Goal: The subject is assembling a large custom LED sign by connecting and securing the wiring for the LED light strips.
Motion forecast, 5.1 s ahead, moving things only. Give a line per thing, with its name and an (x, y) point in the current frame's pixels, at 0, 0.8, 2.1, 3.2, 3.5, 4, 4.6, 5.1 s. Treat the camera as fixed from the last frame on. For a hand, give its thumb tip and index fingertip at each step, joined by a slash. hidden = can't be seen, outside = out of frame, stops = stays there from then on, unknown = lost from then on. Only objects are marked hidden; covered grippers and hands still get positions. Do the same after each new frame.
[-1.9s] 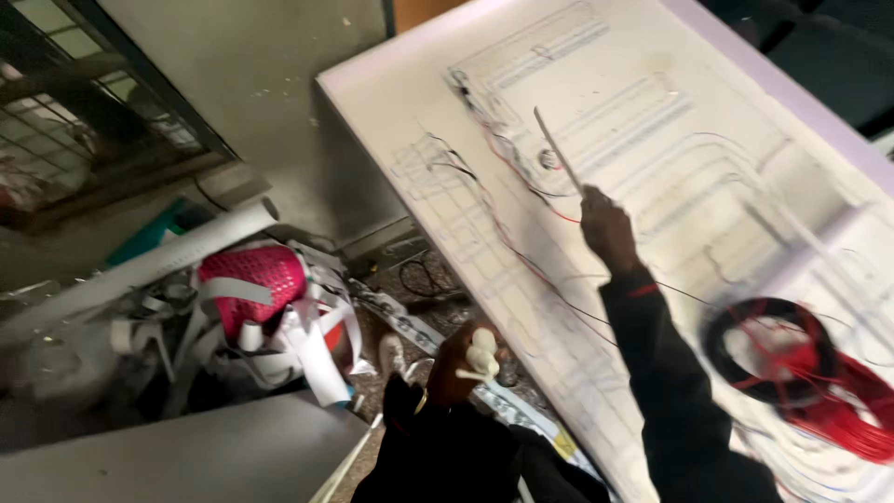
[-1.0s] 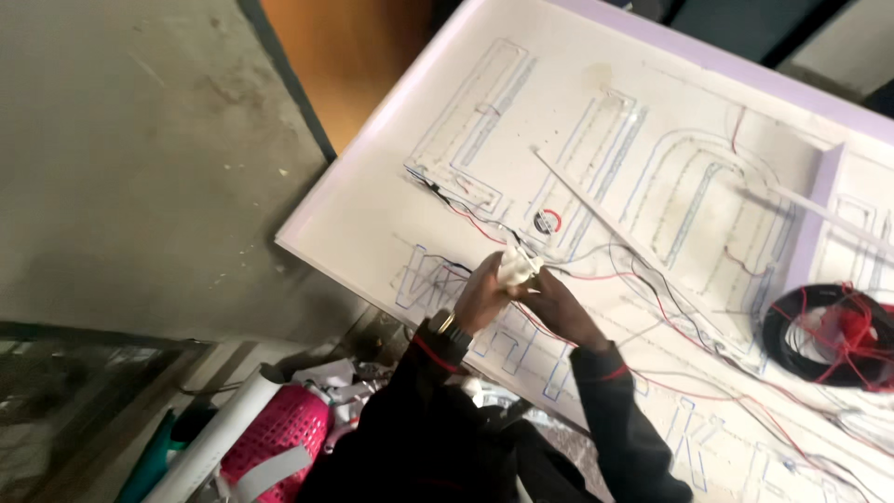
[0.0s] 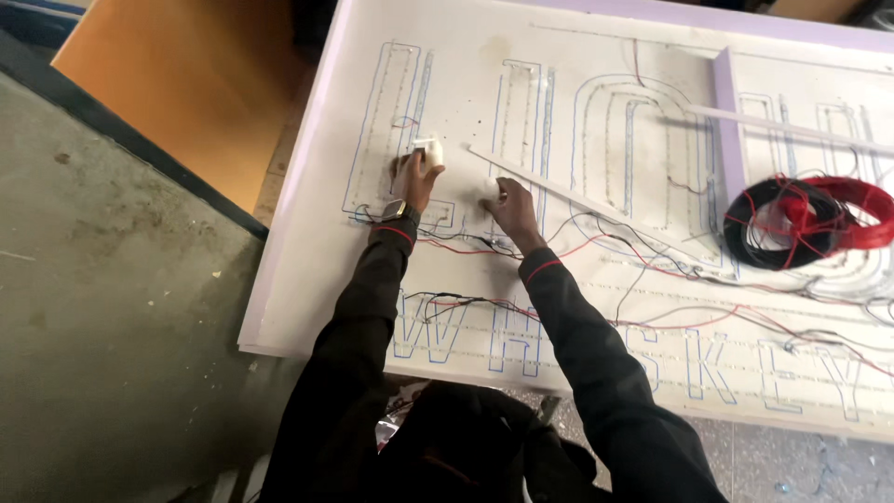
long white plastic strip: (590, 207) (634, 294) (652, 267) stops
red and black wires with taped splice: (422, 232) (422, 232) (422, 232) (396, 245) stops
left hand: (448, 166)/(425, 149) (499, 287)/(497, 282) (437, 262)/(437, 232) (379, 265)/(390, 244) (376, 251)/(376, 233) (363, 249)/(365, 245) (372, 249)/(379, 235) (364, 232)/(359, 232)
right hand: (479, 200)/(499, 181) (530, 279)/(534, 282) (461, 254)/(461, 258) (417, 254)/(419, 243) (412, 250)/(417, 241) (412, 256)/(414, 246) stops

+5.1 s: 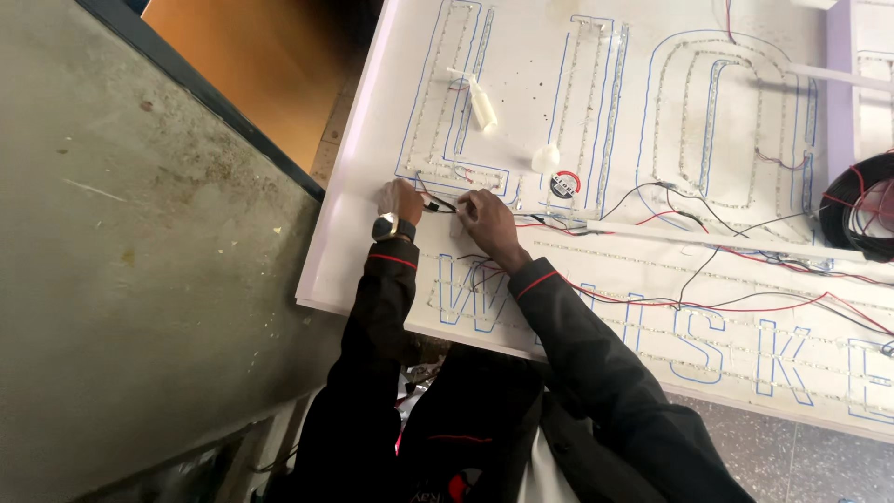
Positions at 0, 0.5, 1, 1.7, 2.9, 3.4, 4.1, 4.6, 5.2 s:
red and black wires with taped splice: (440, 207) (424, 211) (428, 211) (422, 203) (421, 203) (421, 204) stops
left hand: (412, 195)/(408, 195) (409, 201)/(408, 201) (411, 203)/(412, 200) (423, 206)/(416, 203) (421, 196)/(412, 199) (413, 195)/(406, 191) (419, 199)/(415, 196) (422, 210)/(420, 205) (428, 209)/(421, 209)
right hand: (457, 216)/(462, 212) (432, 206)/(436, 204) (435, 204)/(437, 202) (429, 210)/(427, 206) (424, 211)/(422, 208) (437, 208)/(433, 207) (436, 209)/(440, 207) (438, 212)/(439, 211) (434, 212)/(442, 214)

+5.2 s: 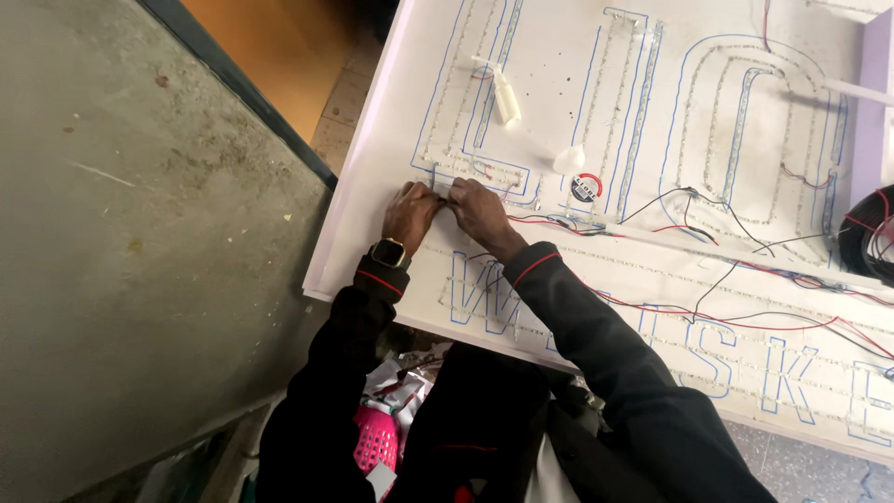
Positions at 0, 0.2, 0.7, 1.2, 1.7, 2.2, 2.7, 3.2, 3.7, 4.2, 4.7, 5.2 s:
small white glue bottle: (568, 161) (568, 161) (568, 161) (568, 161) (568, 161) (568, 161) (568, 161) (568, 161) (540, 159) (517, 178) (501, 189) (498, 187)
red and black wires with taped splice: (444, 201) (443, 201) (457, 208) (462, 204) stops
right hand: (450, 207)/(458, 209) (449, 206)/(456, 207) (475, 210)/(482, 212) (481, 213)/(487, 219) (488, 217)/(487, 223) (482, 210)/(482, 207) (484, 212)/(482, 211) (537, 185)/(557, 169) (541, 163)/(556, 160) (504, 173)/(514, 176) (496, 182)/(507, 183) (490, 187)/(501, 185)

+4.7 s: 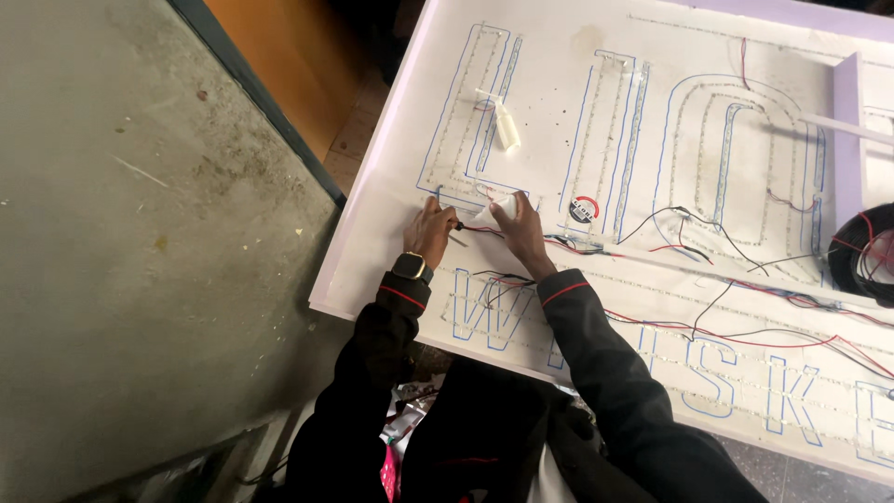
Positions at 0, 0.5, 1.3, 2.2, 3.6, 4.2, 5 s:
small white glue bottle: (497, 211) (494, 210) (494, 217) (558, 195) stops
small white plastic piece: (460, 239) (460, 239) (460, 239) (460, 239) (483, 243) (468, 233) (488, 243)
right hand: (492, 204)/(503, 206) (486, 209)/(497, 208) (488, 217)/(497, 215) (547, 204)/(561, 189) (465, 251)/(473, 246) (464, 238)/(468, 232) (489, 239)/(490, 232)

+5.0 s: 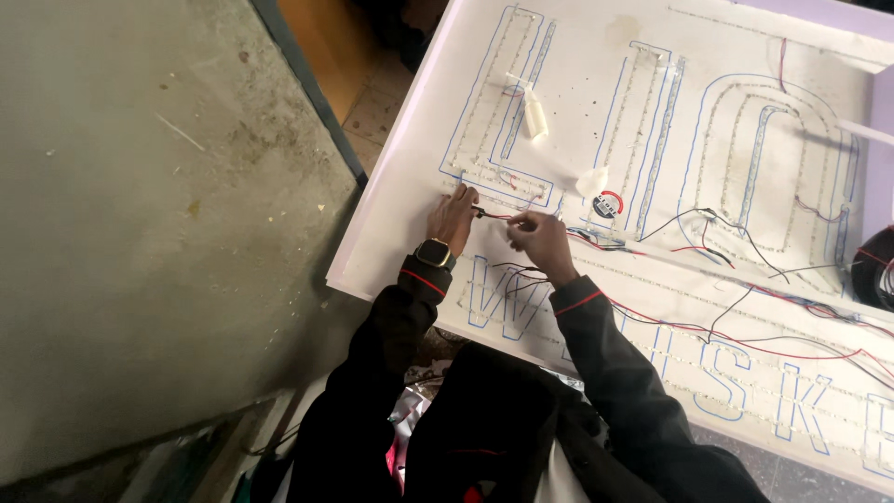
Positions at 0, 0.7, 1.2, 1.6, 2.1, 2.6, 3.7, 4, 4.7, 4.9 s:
cream spray bottle with thin nozzle: (534, 115) (534, 114) (526, 161) hidden hidden hidden (554, 178) stops
small white plastic piece: (510, 231) (526, 240) (526, 240) (526, 240) (526, 240) (526, 240) (527, 244) (513, 238) (493, 208) (493, 209)
right hand: (513, 226)/(514, 219) (536, 149)/(540, 156) (529, 170)/(532, 160) (549, 204)/(573, 218) (541, 216)/(562, 225) (556, 226)/(577, 234) (531, 260)/(540, 254) (520, 246)/(529, 238) (500, 233)/(504, 234) (504, 233)/(507, 234)

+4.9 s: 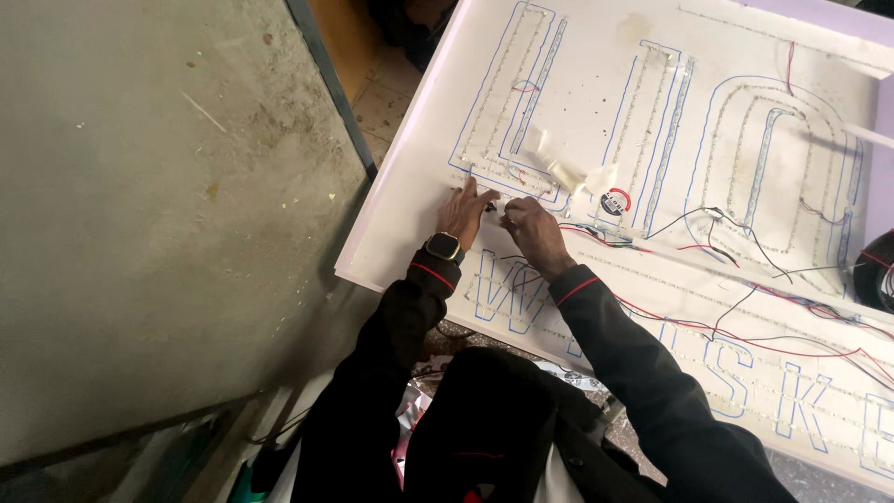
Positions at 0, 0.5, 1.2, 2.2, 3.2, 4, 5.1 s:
left hand: (485, 203)/(496, 195) (482, 204)/(495, 202) (484, 204)/(496, 204) (469, 213)/(493, 190) (477, 223)/(481, 200) (485, 222)/(482, 198) (468, 175)/(463, 173)
right hand: (510, 228)/(513, 229) (505, 223)/(507, 225) (502, 217)/(504, 207) stops

